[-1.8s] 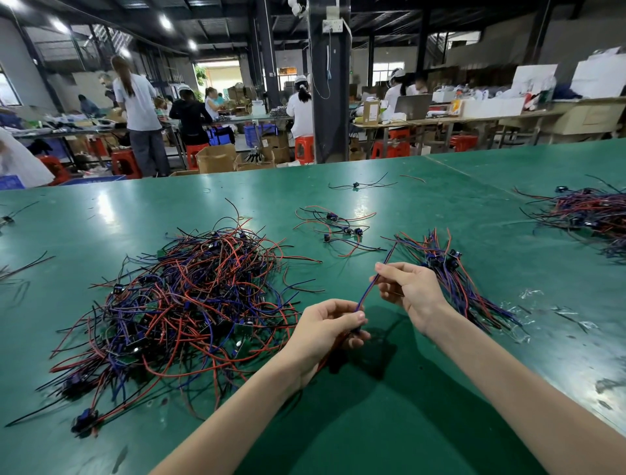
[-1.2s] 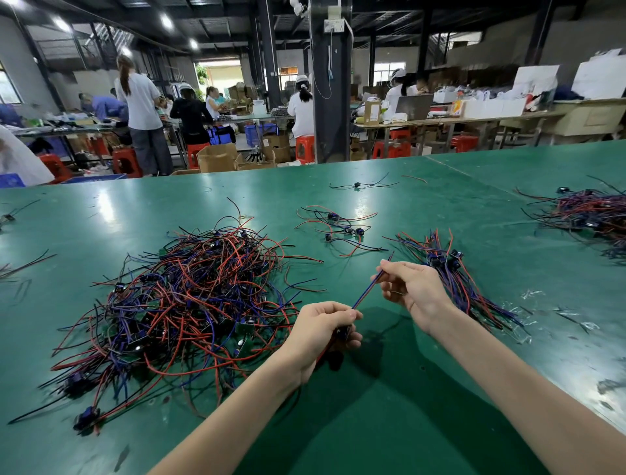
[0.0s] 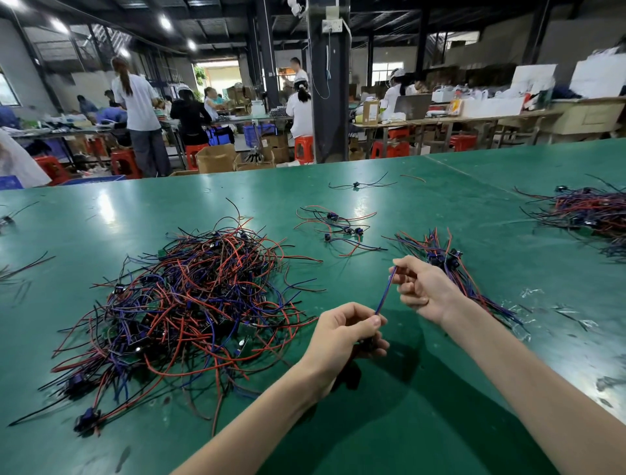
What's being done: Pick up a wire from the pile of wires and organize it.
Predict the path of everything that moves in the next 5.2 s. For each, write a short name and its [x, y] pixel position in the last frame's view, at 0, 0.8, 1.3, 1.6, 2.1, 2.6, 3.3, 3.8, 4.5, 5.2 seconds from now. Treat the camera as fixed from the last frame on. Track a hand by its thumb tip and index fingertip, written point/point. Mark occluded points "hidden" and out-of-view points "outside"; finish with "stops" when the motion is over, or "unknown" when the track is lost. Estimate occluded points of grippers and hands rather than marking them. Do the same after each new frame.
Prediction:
red, blue and black wire with connector: [372, 328] [353, 322] [352, 332] [346, 329] [346, 330] [344, 330] [350, 333] [359, 308] [353, 298] [354, 278]
left hand: [378, 323]/[381, 327] [359, 320]/[361, 325] [364, 319]/[366, 323] [358, 316]/[360, 321] [357, 317]/[362, 322] [356, 317]/[360, 323] [361, 320]/[367, 326] [358, 312]/[365, 300] [351, 299]/[342, 284] [351, 299]/[356, 305]
right hand: [392, 263]/[393, 272] [386, 271]/[388, 277] [379, 263]/[384, 278] [395, 255]/[388, 265] [387, 267]/[388, 269] [391, 257]/[384, 267] [387, 267]/[385, 272] [386, 251]/[377, 264] [351, 293]/[341, 289] [349, 293]/[340, 275]

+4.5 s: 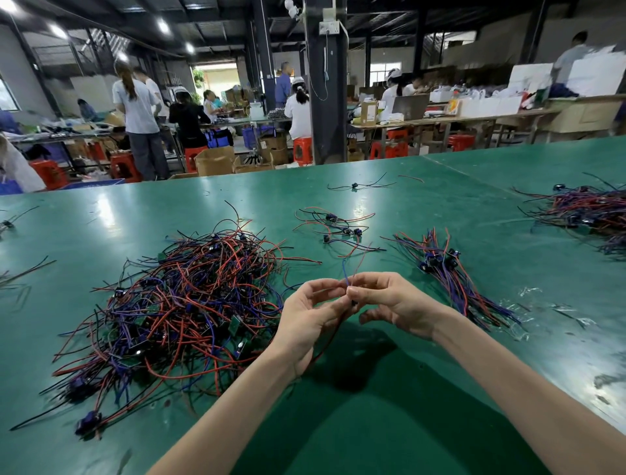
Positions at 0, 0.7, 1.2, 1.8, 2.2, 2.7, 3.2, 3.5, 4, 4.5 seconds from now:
red, blue and black wire with connector: [351, 299] [352, 279] [386, 259] [397, 252] [392, 256] [388, 259] [393, 256] [393, 257] [387, 260] [390, 247]
left hand: [349, 300]/[340, 285] [350, 300]/[355, 305] [373, 324]/[377, 329] [366, 325]/[380, 325] [375, 335]/[393, 339] [385, 340]/[387, 342] [380, 340]/[384, 337] [380, 341]/[386, 337] [385, 334]/[389, 331] [372, 341]/[379, 336]
right hand: [349, 294]/[339, 290] [347, 294]/[338, 276] [376, 269]/[378, 253] [386, 261]/[390, 247] [381, 266]/[383, 251] [377, 270]/[378, 256] [381, 267]/[382, 255] [381, 266]/[382, 254] [377, 271]/[377, 259] [378, 258]/[379, 240]

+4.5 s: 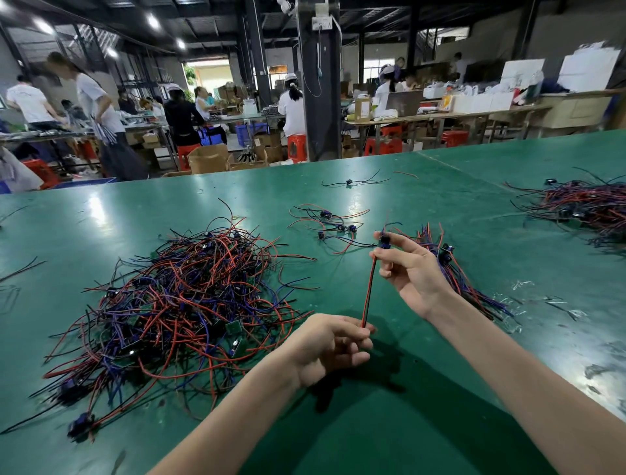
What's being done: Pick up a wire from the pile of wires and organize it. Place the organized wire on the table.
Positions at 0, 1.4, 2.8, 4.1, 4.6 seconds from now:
red, blue and black wire with connector: [383, 243] [421, 250] hidden hidden hidden
red and black wire with connector: hidden hidden [320, 272] [340, 227] hidden
left hand: [367, 338]/[373, 332] [349, 319]/[360, 315] [314, 278]/[321, 264] [306, 302]/[302, 289] [303, 330]/[303, 313]
right hand: [372, 254]/[373, 236] [425, 253]/[422, 246] [358, 305]/[336, 295] [348, 219]/[344, 231] [296, 249]/[295, 247]

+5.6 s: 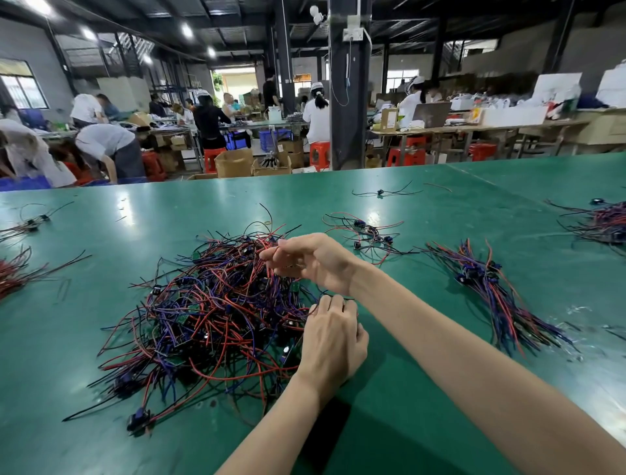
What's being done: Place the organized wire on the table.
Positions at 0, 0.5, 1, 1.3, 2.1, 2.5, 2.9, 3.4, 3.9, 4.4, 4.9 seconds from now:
red, blue and black wire with connector: hidden hidden [258, 278] [315, 174] [367, 296] [388, 298] [386, 310] [377, 313] [375, 313] [374, 323] [372, 331]
left hand: [358, 326]/[349, 319] [353, 326]/[346, 313] [355, 322]/[348, 312] [360, 320]/[353, 311] [354, 292]/[353, 288] [367, 314]/[381, 303] [371, 302]/[374, 302] [378, 318]/[371, 312] [379, 320]/[379, 312] [375, 310]/[379, 317] [376, 321]/[384, 327]
right hand: [278, 247]/[268, 266] [267, 276]/[251, 278] [257, 278]/[252, 273] [317, 184]/[310, 172] [383, 298]/[366, 288] [386, 292]/[385, 282] [385, 309]/[386, 275] [376, 304]/[371, 278] [370, 301]/[370, 299] [369, 302]/[375, 298] [396, 273]/[397, 274]

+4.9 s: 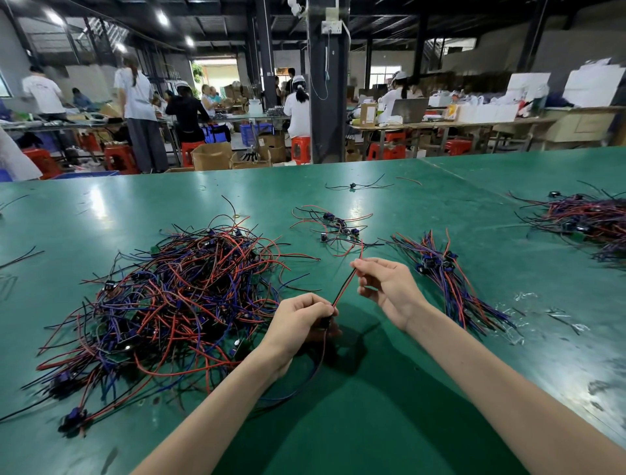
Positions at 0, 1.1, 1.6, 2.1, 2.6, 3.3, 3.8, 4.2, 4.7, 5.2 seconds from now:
red, blue and black wire with connector: [326, 321] [344, 333] [343, 335] [343, 338] [363, 340] [342, 339] [337, 340] [349, 343] [348, 345] [355, 346]
left hand: [330, 311]/[336, 317] [348, 323]/[348, 327] [349, 326]/[347, 330] [351, 328]/[348, 332] [371, 331]/[369, 334] [353, 324]/[350, 328] [349, 322]/[345, 330] [363, 325]/[358, 332] [362, 329]/[359, 336] [363, 327]/[367, 336]
right hand: [351, 264]/[352, 265] [379, 257]/[380, 260] [380, 253]/[375, 258] [370, 252]/[373, 253] [368, 256]/[371, 254] [366, 259]/[370, 259] [366, 261]/[369, 260] [368, 266]/[362, 264] [367, 268]/[361, 265] [367, 266]/[359, 260]

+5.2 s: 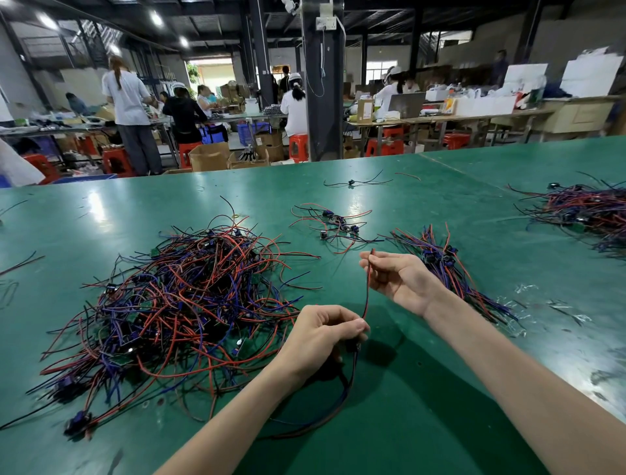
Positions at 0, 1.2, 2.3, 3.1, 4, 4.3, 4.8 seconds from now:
red, blue and black wire with connector: [357, 343] [339, 324] [346, 328] [351, 338] [352, 340] [352, 338] [348, 334]
left hand: [365, 324]/[369, 332] [364, 310]/[359, 309] [356, 315]/[363, 316] [357, 319]/[361, 326] [362, 322]/[362, 328] [359, 321]/[363, 327] [352, 317]/[359, 322]
right hand: [367, 263]/[359, 257] [366, 253]/[360, 242] [370, 261]/[366, 247] [366, 258]/[358, 263] [365, 269]/[361, 266] [362, 272]/[358, 270] [361, 269]/[361, 262]

